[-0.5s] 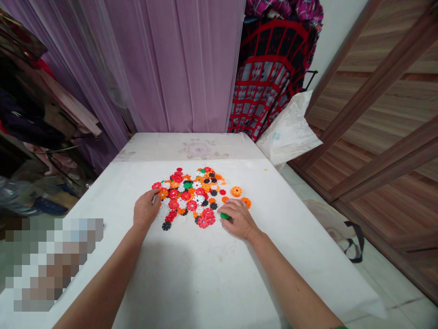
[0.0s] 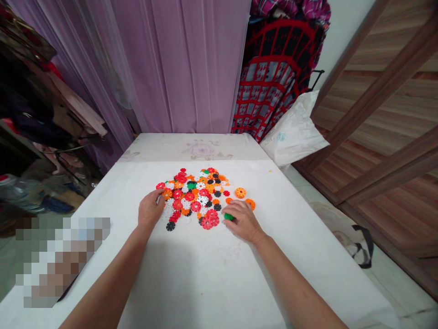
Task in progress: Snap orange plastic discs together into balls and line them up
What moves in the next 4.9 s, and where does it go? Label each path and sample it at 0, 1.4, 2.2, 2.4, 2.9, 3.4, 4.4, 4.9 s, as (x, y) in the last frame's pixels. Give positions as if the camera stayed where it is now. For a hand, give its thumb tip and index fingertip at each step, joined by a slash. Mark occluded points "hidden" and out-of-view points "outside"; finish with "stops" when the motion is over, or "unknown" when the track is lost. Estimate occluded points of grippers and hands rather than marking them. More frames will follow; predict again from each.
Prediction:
orange plastic disc: (167, 194) (167, 194) (165, 194) (166, 193) (222, 207) (243, 200) (249, 203) hidden
left hand: (162, 196)/(165, 191) (202, 212)/(199, 197) (166, 195)/(162, 190) (166, 192)/(166, 190) (219, 203)/(222, 203) (216, 197)/(216, 194) (157, 196)/(155, 190) (157, 196)/(156, 190)
right hand: (224, 219)/(221, 214) (261, 195)/(257, 196) (258, 196)/(255, 197) (259, 196)/(256, 198) (230, 205)/(228, 203) (247, 198)/(244, 198) (256, 198)/(253, 200) (247, 210)/(244, 198)

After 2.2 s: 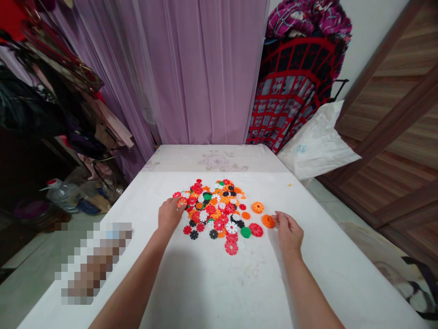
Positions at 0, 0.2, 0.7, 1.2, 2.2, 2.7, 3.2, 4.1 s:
orange plastic disc: (182, 203) (183, 202) (238, 221) (261, 215) (268, 219) hidden hidden hidden
left hand: (183, 204)/(180, 199) (184, 201)/(184, 199) (236, 217)/(239, 217) (233, 210)/(232, 206) (175, 205)/(174, 198) (176, 205)/(174, 199) (176, 205)/(175, 200) (182, 206)/(183, 201)
right hand: (279, 212)/(275, 213) (279, 212)/(275, 213) (248, 220)/(246, 217) (266, 213)/(262, 213) (275, 214)/(272, 215) (265, 226)/(262, 212) (266, 226)/(263, 213) (271, 216)/(272, 211)

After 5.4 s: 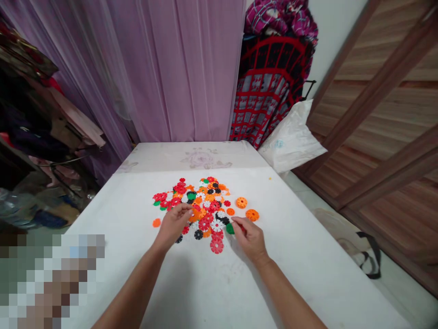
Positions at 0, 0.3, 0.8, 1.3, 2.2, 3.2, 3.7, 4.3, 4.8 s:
orange plastic disc: (194, 214) (218, 220) (255, 206) (252, 212) hidden hidden hidden hidden hidden
left hand: (193, 210)/(191, 210) (218, 215)/(216, 215) (200, 205)/(199, 197) (158, 210)/(157, 200) (157, 208)/(156, 200) (157, 209)/(157, 201) (171, 214)/(173, 209) (178, 220)/(173, 218) (170, 209)/(173, 209)
right hand: (234, 223)/(229, 220) (226, 222)/(222, 221) (259, 205)/(257, 204) (260, 210)/(257, 210) (250, 219)/(246, 205) (249, 215)/(247, 206) (245, 213)/(238, 211) stops

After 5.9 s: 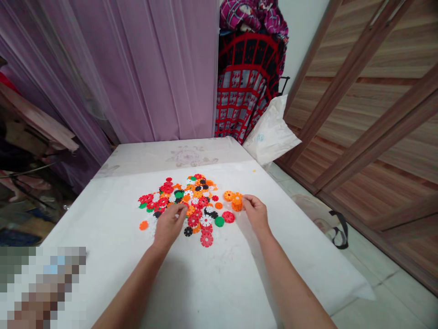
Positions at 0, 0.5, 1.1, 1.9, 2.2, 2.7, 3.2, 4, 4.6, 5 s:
orange plastic disc: hidden hidden hidden hidden hidden hidden hidden (216, 213) (240, 200) (236, 204)
left hand: (185, 210)/(185, 212) (140, 212)/(139, 207) (141, 213)/(142, 208) (142, 214)/(143, 207) (147, 212)/(148, 206) (181, 217)/(182, 209) (188, 214)/(188, 206) (215, 210)/(213, 212) (185, 206)/(184, 198) (139, 215)/(138, 207)
right hand: (241, 199)/(240, 199) (243, 200)/(242, 202) (238, 204)/(239, 198) (234, 209)/(236, 199) (243, 199)/(242, 198) (242, 202)/(240, 201) (243, 202)/(240, 201) (226, 214)/(223, 213) (245, 198)/(244, 198) (241, 201)/(240, 202)

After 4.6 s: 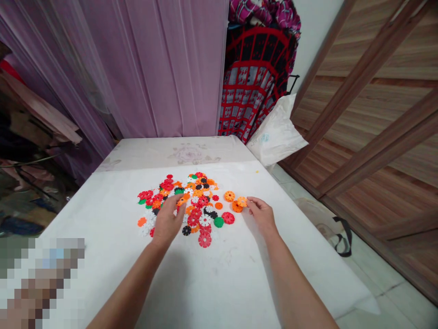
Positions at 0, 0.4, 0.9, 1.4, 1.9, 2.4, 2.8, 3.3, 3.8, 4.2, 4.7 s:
orange plastic disc: (242, 201) (237, 205) (238, 204) (239, 204) (239, 205) (239, 205) (248, 200) (254, 197) (235, 195) (232, 195) hidden
left hand: (184, 204)/(184, 196) (138, 211)/(137, 203) (141, 212)/(140, 204) (140, 212)/(140, 203) (141, 212)/(140, 205) (141, 213)/(141, 205) (141, 213)/(140, 205) (141, 213)/(140, 205) (144, 213)/(146, 210) stops
right hand: (246, 199)/(246, 199) (243, 202)/(241, 203) (234, 206)/(237, 198) (236, 207)/(235, 199) (235, 210)/(243, 204) (236, 207)/(241, 203) (246, 202)/(247, 201) (253, 200)/(252, 198) (233, 198)/(235, 194) (230, 197)/(232, 191) (235, 199)/(239, 193)

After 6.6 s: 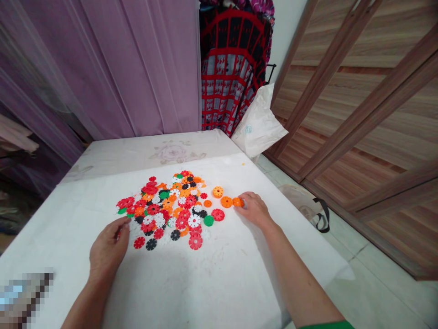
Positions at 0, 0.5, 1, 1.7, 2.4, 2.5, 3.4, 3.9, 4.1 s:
orange plastic disc: (238, 202) (240, 200) (233, 200) (229, 200) stops
right hand: (237, 206)/(237, 200) (239, 204)/(240, 197) (232, 206)/(232, 196) (228, 204)/(229, 198) (223, 206)/(226, 193) (223, 205)/(225, 193) (239, 193)/(237, 192) (244, 197)/(241, 198) (242, 201)/(239, 201)

